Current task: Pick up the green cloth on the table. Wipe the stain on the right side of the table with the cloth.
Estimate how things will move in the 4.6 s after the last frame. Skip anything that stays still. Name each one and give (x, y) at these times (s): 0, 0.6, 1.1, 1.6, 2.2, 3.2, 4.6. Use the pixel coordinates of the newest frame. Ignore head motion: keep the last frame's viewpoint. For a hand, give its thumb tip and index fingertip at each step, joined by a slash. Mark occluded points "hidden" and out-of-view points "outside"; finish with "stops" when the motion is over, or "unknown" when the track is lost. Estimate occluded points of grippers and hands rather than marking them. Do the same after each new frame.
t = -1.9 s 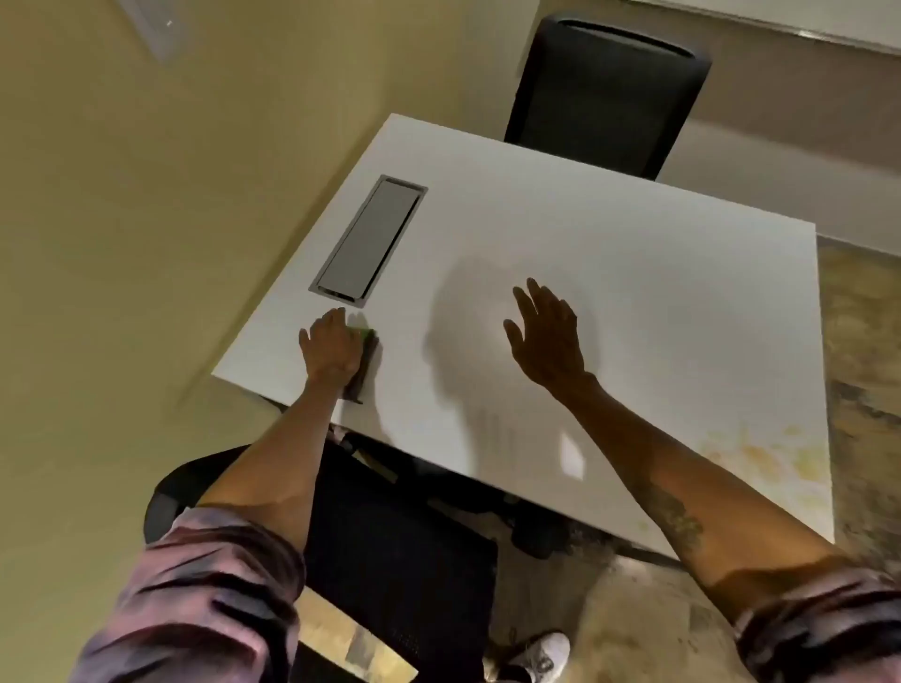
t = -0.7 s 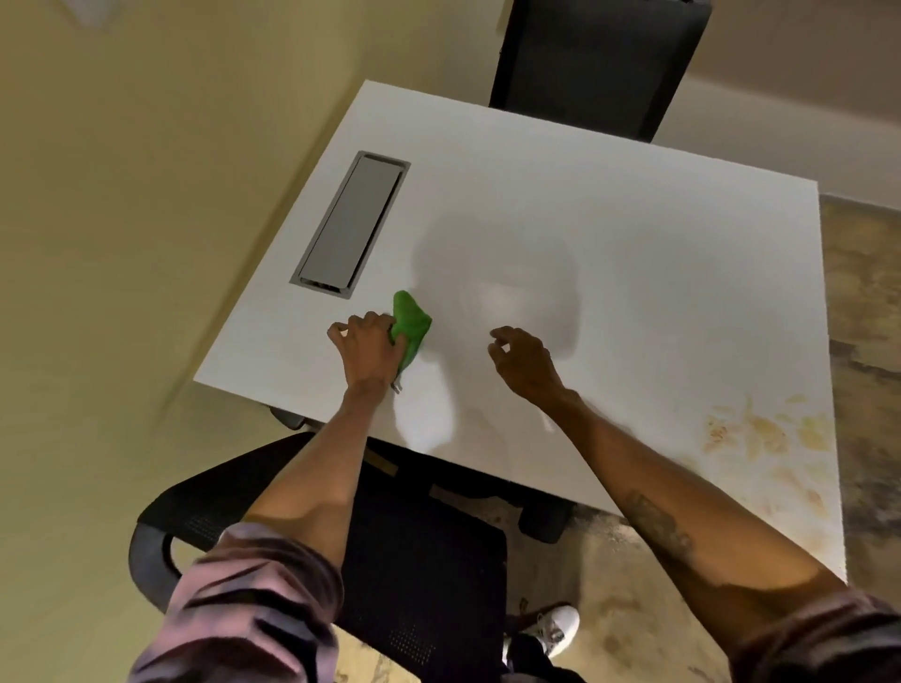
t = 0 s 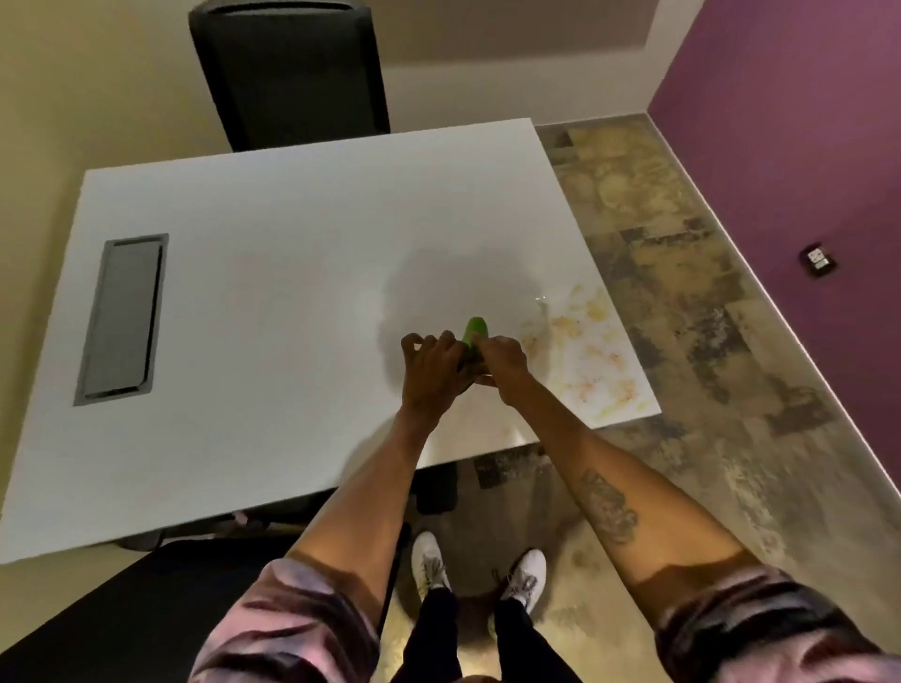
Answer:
folded green cloth with grey trim: (473, 348) (640, 402) (632, 385) (632, 383) (632, 389) (586, 274) (584, 381)
left hand: (470, 364)/(458, 373) (511, 370)/(495, 354) (464, 369)/(446, 347) (470, 351)/(459, 330) (465, 337)/(454, 317) stops
right hand: (470, 335)/(473, 351) (644, 394)/(652, 399) (630, 375)/(633, 382) (614, 376)/(644, 373) (624, 369)/(650, 369) (576, 263)/(582, 251) (575, 374)/(585, 357)

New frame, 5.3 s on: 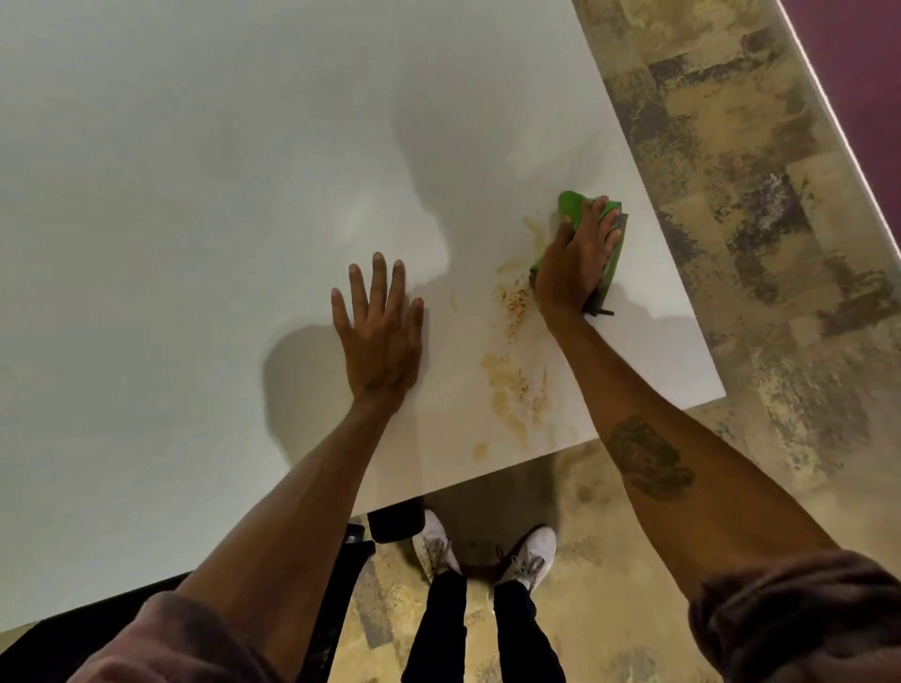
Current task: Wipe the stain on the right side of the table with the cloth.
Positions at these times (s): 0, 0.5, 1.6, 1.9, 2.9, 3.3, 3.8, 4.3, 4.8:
folded green cloth with grey trim: (584, 249) (567, 199) (545, 392) (538, 377) (482, 250) (472, 332) (488, 433) (493, 468) (495, 460)
left hand: (412, 301)/(391, 266) (405, 303)/(391, 267) (397, 352)/(387, 313) (393, 346)/(380, 308) (392, 348)/(379, 308) (388, 349)/(381, 309) (385, 359)/(381, 315) (388, 355)/(383, 316) (389, 353)/(383, 316)
right hand: (575, 221)/(600, 199) (549, 184)/(557, 151) (529, 385)/(543, 352) (514, 358)/(544, 336) (460, 248)/(452, 217) (446, 344)/(426, 320) (466, 450)/(444, 429) (481, 497)/(454, 482) (487, 481)/(454, 486)

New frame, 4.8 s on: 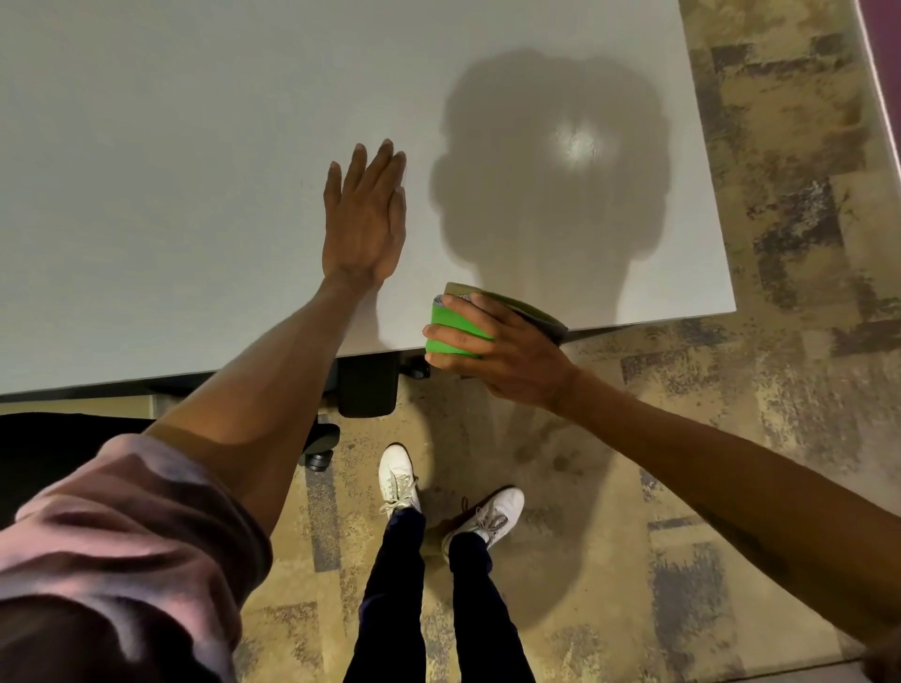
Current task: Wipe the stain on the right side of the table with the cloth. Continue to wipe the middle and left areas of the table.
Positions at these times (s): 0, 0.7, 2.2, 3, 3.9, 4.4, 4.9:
folded green cloth with grey trim: (481, 327) (544, 320) (806, 283) (721, 265) (711, 192) (706, 155) (621, 57)
right hand: (469, 347)/(433, 347) (526, 336)/(498, 337) (817, 262)/(850, 213) (764, 250)/(758, 240) unknown

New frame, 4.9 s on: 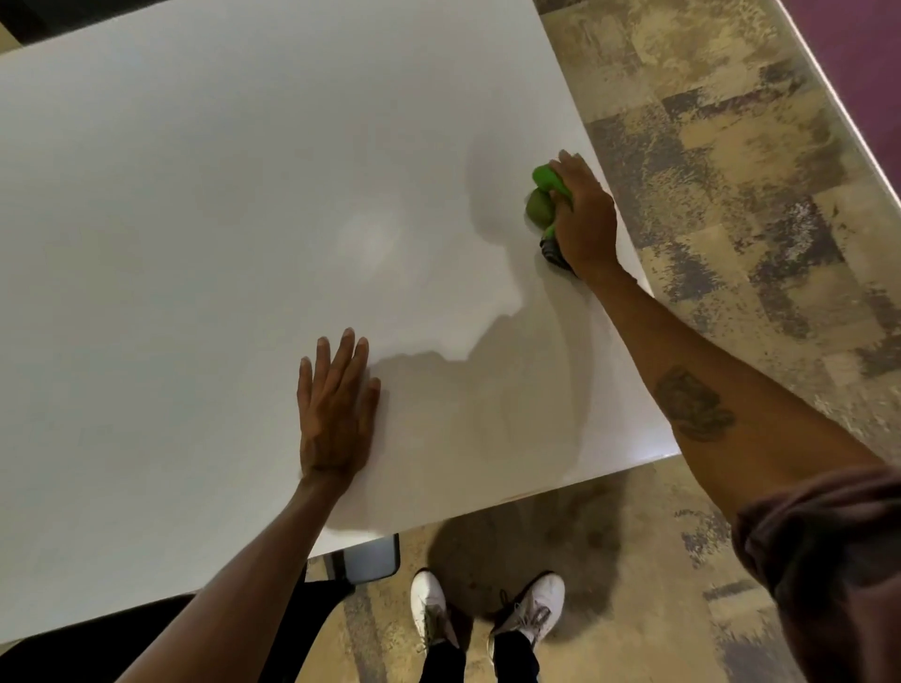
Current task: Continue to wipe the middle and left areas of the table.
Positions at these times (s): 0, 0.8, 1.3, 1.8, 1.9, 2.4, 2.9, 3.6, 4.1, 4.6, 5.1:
folded green cloth with grey trim: (550, 213) (557, 396) (581, 324) (604, 256) (592, 227) (509, 233) (499, 380) (495, 357) (467, 241) (431, 259) (399, 408)
left hand: (369, 378)/(357, 341) (372, 382)/(357, 346) (372, 379)/(355, 342) (367, 376)/(352, 339) (367, 380)/(356, 342) (365, 378)/(356, 344) (363, 381)/(356, 345) (363, 375)/(354, 341) (360, 378)/(353, 339) (359, 381)/(355, 344) (333, 382)/(331, 353)
right hand: (563, 198)/(557, 172) (554, 379)/(536, 362) unknown

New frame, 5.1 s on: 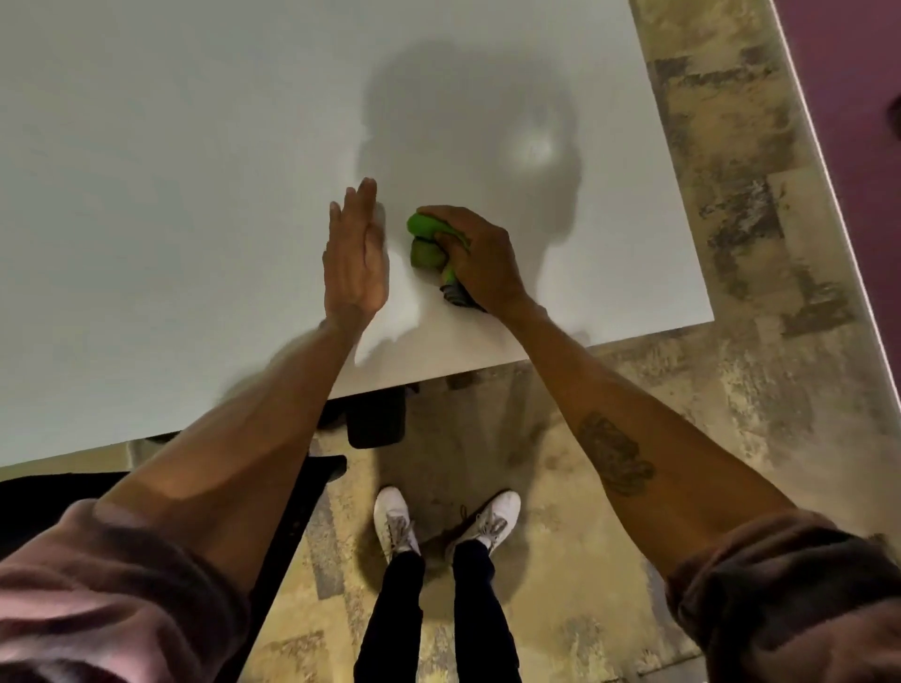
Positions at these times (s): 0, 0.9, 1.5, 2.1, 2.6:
folded green cloth with grey trim: (438, 256) (426, 433) (324, 368) outside outside
left hand: (371, 223)/(366, 198) (360, 323)/(364, 309) (214, 281)/(249, 316) outside outside
right hand: (440, 231)/(427, 214) (429, 407)/(401, 391) (323, 319)/(317, 306) outside outside

